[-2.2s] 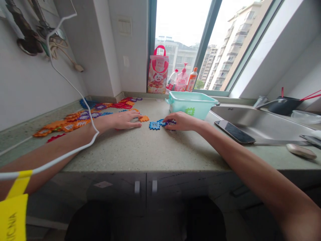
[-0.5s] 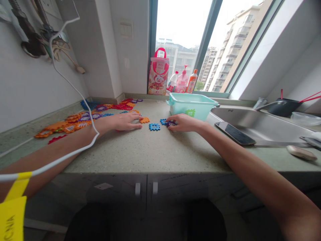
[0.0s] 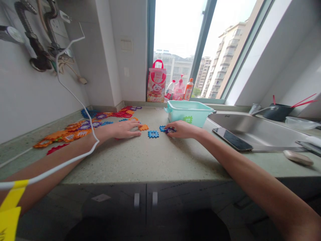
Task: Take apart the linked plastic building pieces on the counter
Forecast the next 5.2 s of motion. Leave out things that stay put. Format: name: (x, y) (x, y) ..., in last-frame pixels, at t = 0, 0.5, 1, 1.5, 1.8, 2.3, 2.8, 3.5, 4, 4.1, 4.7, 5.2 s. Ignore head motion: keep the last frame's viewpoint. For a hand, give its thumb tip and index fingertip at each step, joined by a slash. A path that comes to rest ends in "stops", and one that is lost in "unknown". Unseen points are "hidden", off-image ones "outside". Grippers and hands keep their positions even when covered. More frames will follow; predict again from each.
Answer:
right hand: (169, 134)/(164, 131) (169, 133)/(164, 131) (168, 134)/(162, 133) (167, 136)/(162, 134) (167, 137)/(161, 135) (167, 137)/(161, 135) (167, 135)/(162, 134) (164, 135)/(160, 132) (164, 135)/(160, 133) (164, 135)/(160, 133) (165, 137)/(160, 134) (165, 141)/(160, 137)

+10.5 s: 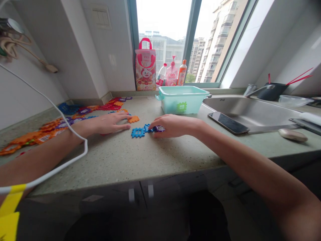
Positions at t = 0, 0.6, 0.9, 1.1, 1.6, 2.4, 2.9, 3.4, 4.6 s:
light blue square building piece: (138, 133) (138, 133) (136, 134) (133, 136) (127, 138) stops
blue square building piece with white center: (148, 128) (148, 128) (147, 130) (145, 133) (148, 132) (144, 134) stops
purple square building piece: (159, 129) (159, 129) (157, 131) (157, 133) (160, 129) (159, 128) (161, 125) (159, 125) (147, 131)
right hand: (154, 136)/(149, 133) (154, 136)/(149, 134) (153, 137)/(148, 136) (153, 140)/(147, 138) (154, 130)/(146, 131) (153, 137)/(150, 128) (159, 132)/(154, 126) (163, 129)/(156, 124) (153, 136)/(146, 132)

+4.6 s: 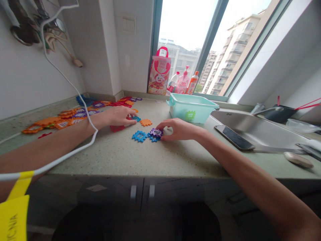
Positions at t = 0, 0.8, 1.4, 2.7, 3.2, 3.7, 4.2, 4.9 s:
blue square building piece with white center: (154, 138) (154, 138) (159, 134) (161, 141) (164, 138) (164, 135) (143, 129) (146, 131)
purple square building piece: (156, 133) (153, 133) (157, 129) (153, 124) (131, 108) hidden hidden hidden
teal blue square building piece: (136, 118) (137, 111) (147, 133) (144, 128) (144, 128) (144, 128) hidden hidden
left hand: (136, 122)/(137, 117) (137, 117)/(141, 108) (143, 137)/(152, 134) (147, 123)/(149, 124) (126, 106)/(128, 105) (122, 109)/(123, 108) (96, 100)/(94, 98) (89, 98)/(87, 97)
right hand: (161, 138)/(155, 133) (156, 144)/(150, 134) (162, 137)/(159, 131) (158, 125)/(157, 126) (162, 135)/(159, 127) (163, 140)/(158, 130) (144, 133)/(136, 124) (146, 136)/(137, 134)

